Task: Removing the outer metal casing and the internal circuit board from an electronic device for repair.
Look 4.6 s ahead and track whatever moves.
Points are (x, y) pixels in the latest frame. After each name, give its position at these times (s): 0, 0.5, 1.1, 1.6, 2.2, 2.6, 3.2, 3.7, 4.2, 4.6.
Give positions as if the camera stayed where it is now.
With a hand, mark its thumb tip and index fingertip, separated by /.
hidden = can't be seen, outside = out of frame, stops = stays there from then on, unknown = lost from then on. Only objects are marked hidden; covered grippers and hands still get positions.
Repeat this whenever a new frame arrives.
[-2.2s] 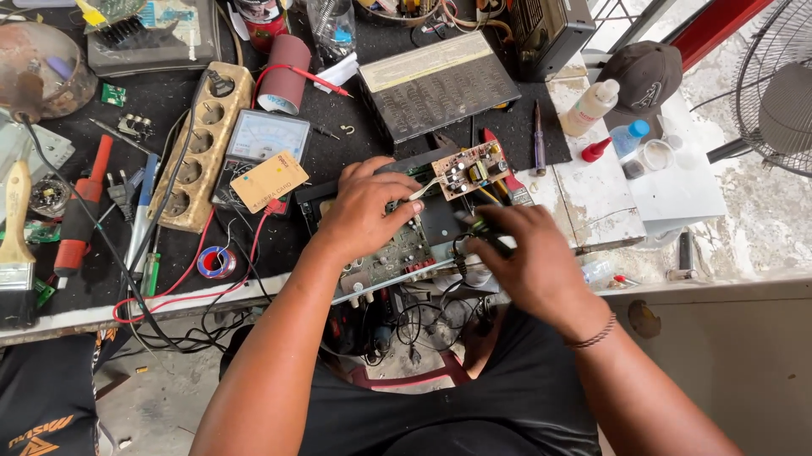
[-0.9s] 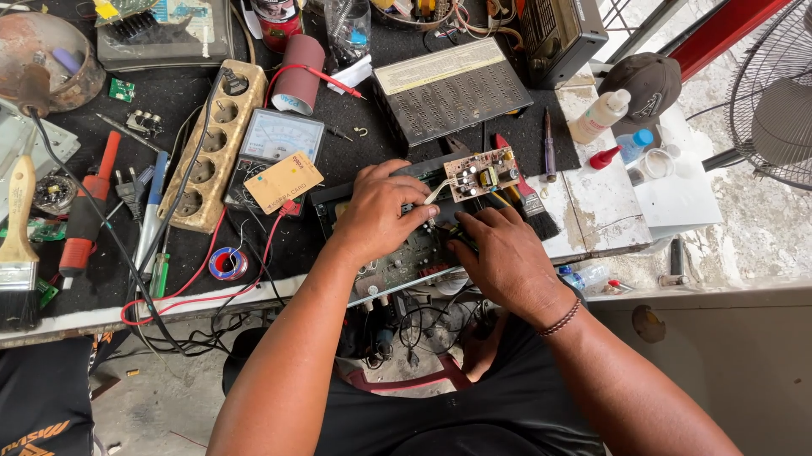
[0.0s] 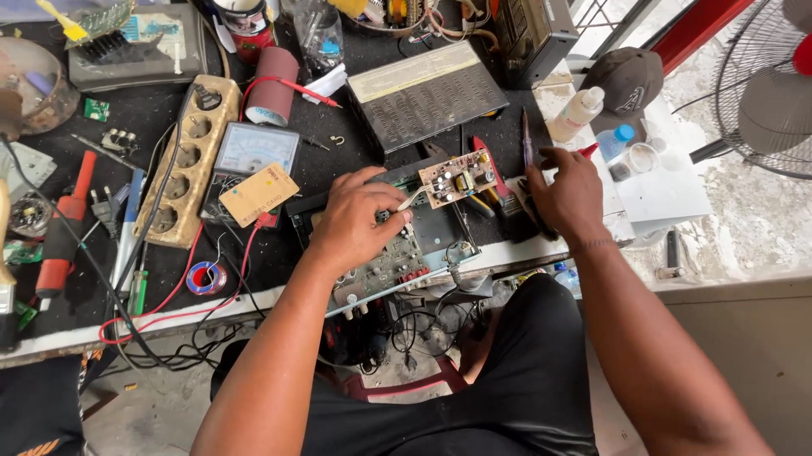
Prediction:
thin purple-handled screwdriver: (527, 142) (568, 142) (457, 233) (456, 232) (468, 224) (470, 215) (462, 215) stops
left hand: (405, 215)/(403, 214) (405, 218)/(399, 218) stops
right hand: (530, 169)/(542, 155) (570, 162)/(571, 150) (467, 236)/(461, 226) (460, 234)/(453, 224) (466, 230)/(459, 225) (471, 228)/(462, 226) (466, 228)/(458, 226) stops

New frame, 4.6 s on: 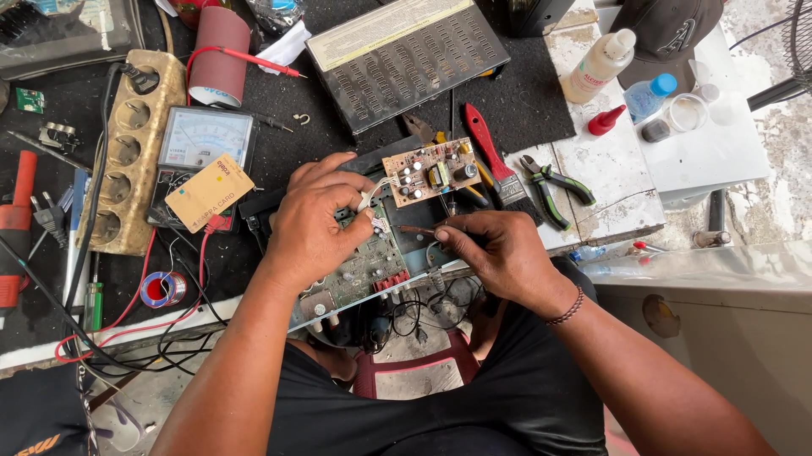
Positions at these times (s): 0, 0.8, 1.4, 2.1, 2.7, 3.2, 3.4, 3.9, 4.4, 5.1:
left hand: (367, 213)/(361, 219) (369, 221)/(360, 223) (368, 220)/(359, 224) (373, 224)/(374, 219) (380, 221)/(372, 222) (382, 219)/(372, 221) (382, 216)/(376, 218) (381, 217)/(373, 219) (378, 232)/(372, 226) (388, 224)/(370, 233)
right hand: (440, 228)/(436, 227) (435, 235)/(431, 226) (434, 231)/(427, 223) (435, 234)/(426, 228) (430, 242)/(427, 237) stops

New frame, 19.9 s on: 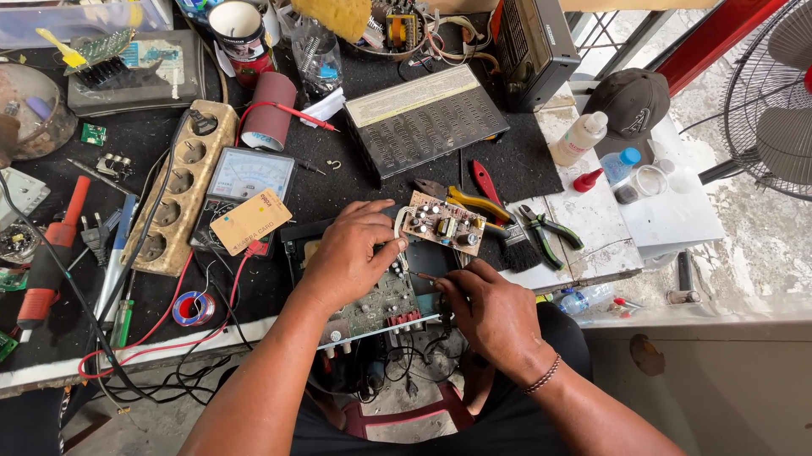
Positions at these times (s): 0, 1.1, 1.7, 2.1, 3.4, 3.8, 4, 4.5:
thin purple-handled screwdriver: (431, 279) (430, 279) (425, 284) (419, 282) (436, 235) (426, 236) (424, 236) (424, 229)
right hand: (442, 283)/(448, 283) (445, 284)/(445, 284) (439, 305)/(432, 280) (443, 325)/(427, 282) (415, 273)/(425, 266) (402, 270)/(412, 270) (402, 268)/(409, 272) (398, 259)/(404, 264)

